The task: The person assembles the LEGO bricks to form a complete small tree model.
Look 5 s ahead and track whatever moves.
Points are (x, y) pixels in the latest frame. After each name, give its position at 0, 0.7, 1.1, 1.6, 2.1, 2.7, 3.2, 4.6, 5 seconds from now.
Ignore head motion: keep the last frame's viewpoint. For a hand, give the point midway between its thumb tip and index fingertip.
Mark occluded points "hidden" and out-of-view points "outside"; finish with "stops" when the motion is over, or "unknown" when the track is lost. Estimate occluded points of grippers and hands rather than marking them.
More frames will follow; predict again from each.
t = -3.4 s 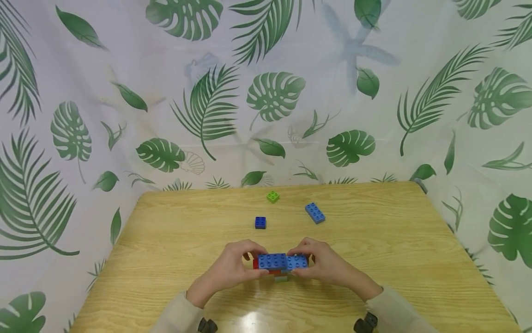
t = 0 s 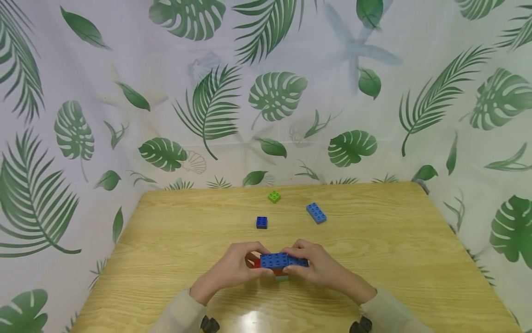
lime green square brick: (274, 197) (274, 197) (274, 197) (274, 197) (274, 196) (274, 196) (276, 195) (291, 231) (292, 245)
right hand: (289, 251) (293, 234) (295, 208) (288, 197) (284, 195) (282, 195) (284, 195) (299, 229) (301, 239)

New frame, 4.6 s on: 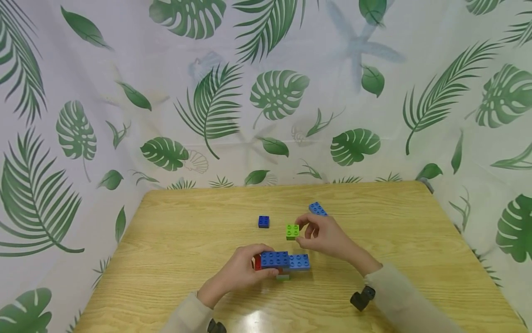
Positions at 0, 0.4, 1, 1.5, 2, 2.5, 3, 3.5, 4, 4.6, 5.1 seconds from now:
lime green square brick: (293, 231) (294, 245) (295, 254) stops
right hand: (301, 228) (304, 238) (302, 247) (302, 252) (302, 253) (302, 253) (302, 254) (301, 253) (303, 243) (321, 213) (324, 210)

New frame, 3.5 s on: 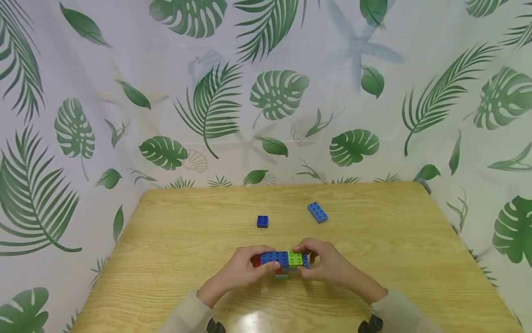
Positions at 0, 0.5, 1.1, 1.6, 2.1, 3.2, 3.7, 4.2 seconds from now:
light blue long brick: (317, 212) (317, 212) (317, 212) (317, 212) (316, 213) (289, 232) (283, 245) (279, 254)
right hand: (300, 253) (302, 243) (320, 213) (323, 210) (324, 211) (300, 229) (295, 240) (292, 247)

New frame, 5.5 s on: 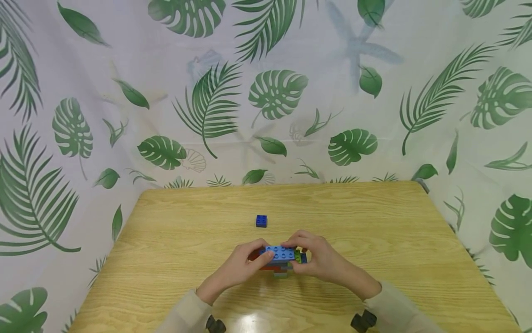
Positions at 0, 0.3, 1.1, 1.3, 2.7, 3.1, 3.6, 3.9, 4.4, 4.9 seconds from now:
dark blue square brick: (261, 221) (261, 221) (261, 221) (261, 221) (261, 222) (261, 223) (270, 234) (274, 241) (277, 246) (279, 249)
left hand: (281, 246) (281, 247) (275, 232) (269, 221) (269, 218) (268, 219) (276, 230) (280, 236) (283, 241) (284, 244)

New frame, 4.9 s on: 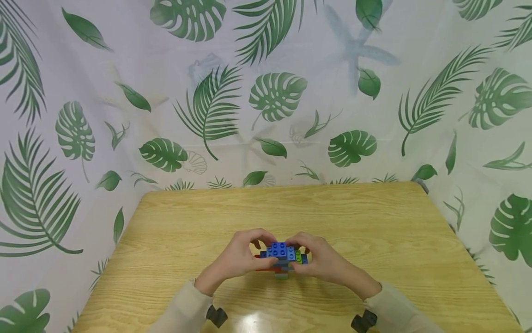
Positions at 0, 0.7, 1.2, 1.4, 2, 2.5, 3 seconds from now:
multicolored LEGO tree model: (281, 264) (281, 263) (281, 263) (281, 263) (282, 263) (279, 259) (279, 243)
lime green square brick: (298, 257) (299, 257) (298, 256) (299, 256) (298, 255) (296, 247) (290, 235)
light blue long brick: (282, 256) (282, 256) (282, 256) (282, 256) (282, 256) (279, 250) (277, 228)
dark blue square brick: (279, 250) (280, 249) (281, 249) (280, 249) (281, 250) (278, 243) (276, 219)
left hand: (285, 245) (285, 247) (285, 247) (285, 246) (286, 247) (280, 240) (277, 223)
right hand: (293, 247) (292, 246) (292, 245) (293, 245) (294, 244) (292, 238) (292, 227)

